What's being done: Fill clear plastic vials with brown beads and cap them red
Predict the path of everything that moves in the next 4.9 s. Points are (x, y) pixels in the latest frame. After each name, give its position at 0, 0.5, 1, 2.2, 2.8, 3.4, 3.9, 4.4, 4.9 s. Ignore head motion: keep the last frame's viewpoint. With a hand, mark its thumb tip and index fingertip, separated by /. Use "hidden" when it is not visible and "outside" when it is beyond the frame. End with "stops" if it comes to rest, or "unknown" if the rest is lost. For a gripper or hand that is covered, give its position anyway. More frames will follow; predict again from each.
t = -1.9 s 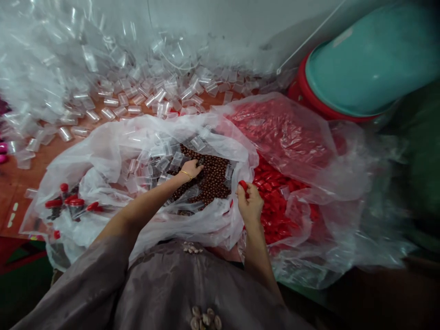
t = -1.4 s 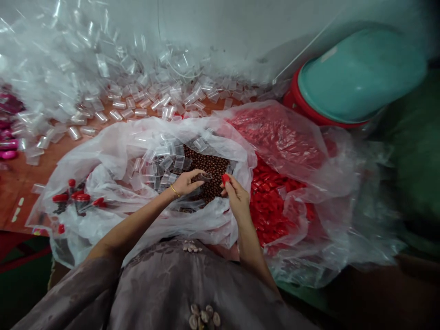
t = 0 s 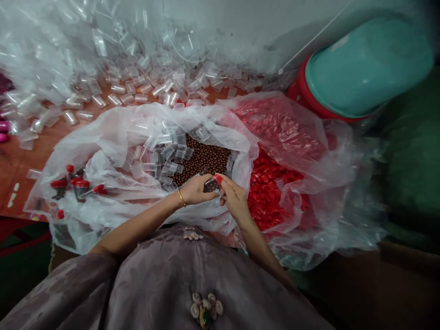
clear plastic vial: (211, 184) (210, 188) (206, 195) (206, 195) (210, 202) (159, 192) (123, 186) (105, 189) (105, 189)
red cap: (219, 179) (219, 186) (215, 194) (214, 193) (218, 200) (206, 207) (128, 183) (114, 186) (114, 186)
left hand: (217, 195)/(216, 187) (215, 199)/(212, 194) (213, 206)/(211, 202) (211, 205)/(212, 200) (211, 211)/(207, 209) (204, 220)/(204, 218) (128, 186)/(127, 184) (163, 172)/(163, 167) (183, 167)/(184, 167)
right hand: (223, 181)/(214, 175) (221, 198)/(217, 177) (217, 203)/(214, 185) (216, 201)/(214, 191) (221, 187)/(213, 178) (206, 197)/(197, 185) (252, 181)/(256, 177) stops

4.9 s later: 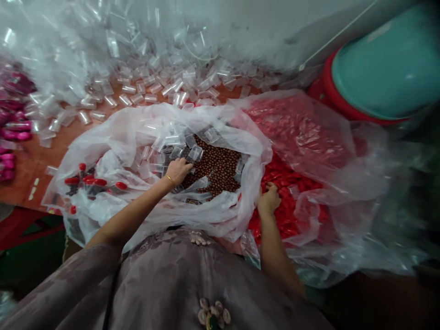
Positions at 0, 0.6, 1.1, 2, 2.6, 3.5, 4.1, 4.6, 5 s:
clear plastic vial: (190, 169) (205, 185) (204, 181) (205, 154) (210, 165) (214, 157) (211, 181) (215, 198) (182, 195)
red cap: hidden hidden hidden hidden (259, 181) (238, 170) (220, 178) (222, 196) (215, 213)
left hand: (190, 169)/(192, 169) (208, 192)/(203, 187) (207, 185)/(204, 181) (214, 153)/(211, 154) (215, 169)/(214, 162) (219, 163)/(216, 157) (219, 190)/(215, 187) (224, 210)/(219, 203) (214, 220)/(212, 214)
right hand: (262, 187)/(267, 183) (213, 182)/(214, 183) (208, 189)/(208, 177) (278, 172)/(282, 165) (263, 178)/(254, 178) (239, 170)/(234, 169) (222, 188)/(217, 172) (233, 193)/(221, 191) (218, 189)/(207, 178)

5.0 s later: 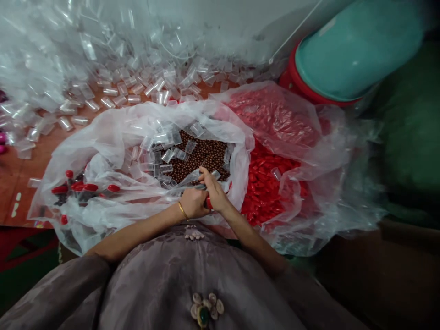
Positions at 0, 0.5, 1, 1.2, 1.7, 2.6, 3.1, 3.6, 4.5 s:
clear plastic vial: (175, 189) (138, 191) (105, 193) stops
red cap: (208, 203) (107, 189) (115, 193) stops
clear plastic vial: hidden hidden hidden (215, 176) (197, 155) (202, 169) (207, 179) (210, 177) (209, 192)
red cap: hidden hidden hidden hidden hidden (220, 159) (228, 161) (215, 171) (213, 192)
left hand: (208, 209)/(206, 204) (120, 189)/(110, 187) (209, 177)/(219, 178) (214, 178)/(216, 175) (203, 154)/(197, 158) (204, 175)/(207, 168) (208, 186)/(209, 186) (209, 182)/(211, 181) (211, 196)/(209, 192)
right hand: (207, 178)/(197, 170) (254, 174)/(250, 169) (257, 173)/(260, 172) (259, 175)/(261, 175) (249, 165)/(248, 166) (221, 164)/(218, 164) (229, 167)/(225, 163) (218, 178)/(222, 178) (216, 173)/(207, 164)

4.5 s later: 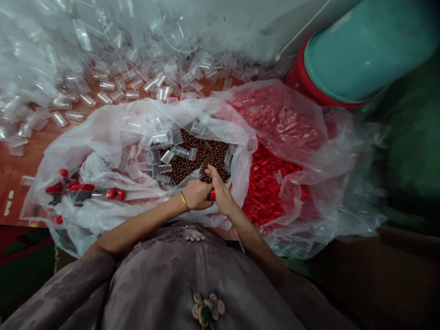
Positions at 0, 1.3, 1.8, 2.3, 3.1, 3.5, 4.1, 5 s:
clear plastic vial: (208, 194) (75, 204) stops
red cap: (212, 194) (80, 196) stops
clear plastic vial: hidden (197, 151) (190, 161) (199, 152) (202, 179) (207, 176) (208, 181) (205, 204)
red cap: hidden hidden hidden (261, 171) (215, 172) (218, 171) (217, 177) hidden
left hand: (210, 199)/(208, 194) (197, 153)/(192, 151) (193, 163)/(193, 166) (200, 156)/(199, 153) (207, 183)/(208, 178) (211, 182)/(210, 179) (216, 183)/(213, 185) (215, 214)/(208, 207)
right hand: (215, 176)/(207, 166) (255, 179)/(259, 178) (256, 174)/(257, 173) (258, 171)/(256, 171) (215, 178)/(210, 166) (222, 178)/(216, 166) (222, 188)/(217, 173) (206, 182)/(196, 169)

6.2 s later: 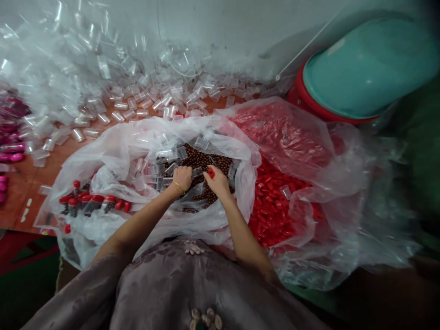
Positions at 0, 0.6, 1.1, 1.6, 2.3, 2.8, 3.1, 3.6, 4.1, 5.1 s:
clear plastic vial: (194, 173) (194, 192) (195, 168) (195, 171) (196, 193) (196, 191) (198, 191) (197, 199) (200, 208) (203, 213)
red cap: (210, 172) (230, 186) (230, 190) (224, 181) (210, 187) (214, 184) (208, 183) (209, 197) (211, 207) (209, 212)
left hand: (192, 178)/(190, 172) (198, 195)/(191, 199) (198, 168)/(196, 170) (199, 178)/(198, 171) (203, 199)/(203, 193) (203, 193)/(203, 191) (206, 195)/(207, 189) (207, 202)/(205, 202) (212, 213)/(209, 212) (204, 221)/(205, 216)
right hand: (204, 174)/(206, 167) (221, 184)/(219, 191) (225, 187)/(225, 186) (224, 180)/(219, 181) (215, 190)/(211, 187) (215, 187)/(216, 182) (214, 192)/(210, 179) (215, 207)/(207, 191) (219, 220)/(211, 202) (210, 225)/(207, 208)

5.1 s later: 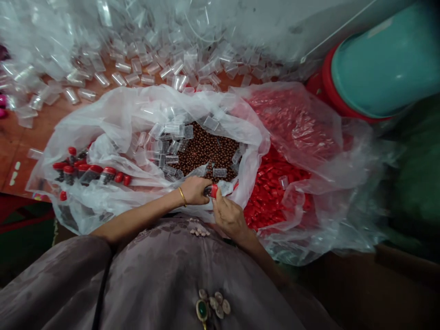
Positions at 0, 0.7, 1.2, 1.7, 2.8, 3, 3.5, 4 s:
clear plastic vial: (208, 191) (208, 186) (209, 189) (214, 191) (112, 179) (89, 176) stops
red cap: (214, 191) (215, 185) (216, 188) (221, 191) (110, 177) (90, 175) stops
clear plastic vial: hidden hidden hidden hidden hidden hidden (207, 164) (203, 147)
red cap: hidden hidden hidden hidden hidden hidden (268, 185) (247, 160)
left hand: (206, 199)/(208, 195) (210, 189)/(208, 187) (208, 193)/(209, 190) (215, 194)/(215, 191) (105, 161)/(87, 150) (184, 165)/(186, 162) (202, 163)/(199, 167) (209, 148)/(208, 148)
right hand: (213, 203)/(212, 187) (216, 195)/(215, 177) (216, 197)/(216, 178) (236, 172)/(222, 167) (255, 177)/(257, 172) (256, 176)/(257, 172) (266, 183)/(266, 179) (248, 160)/(245, 154)

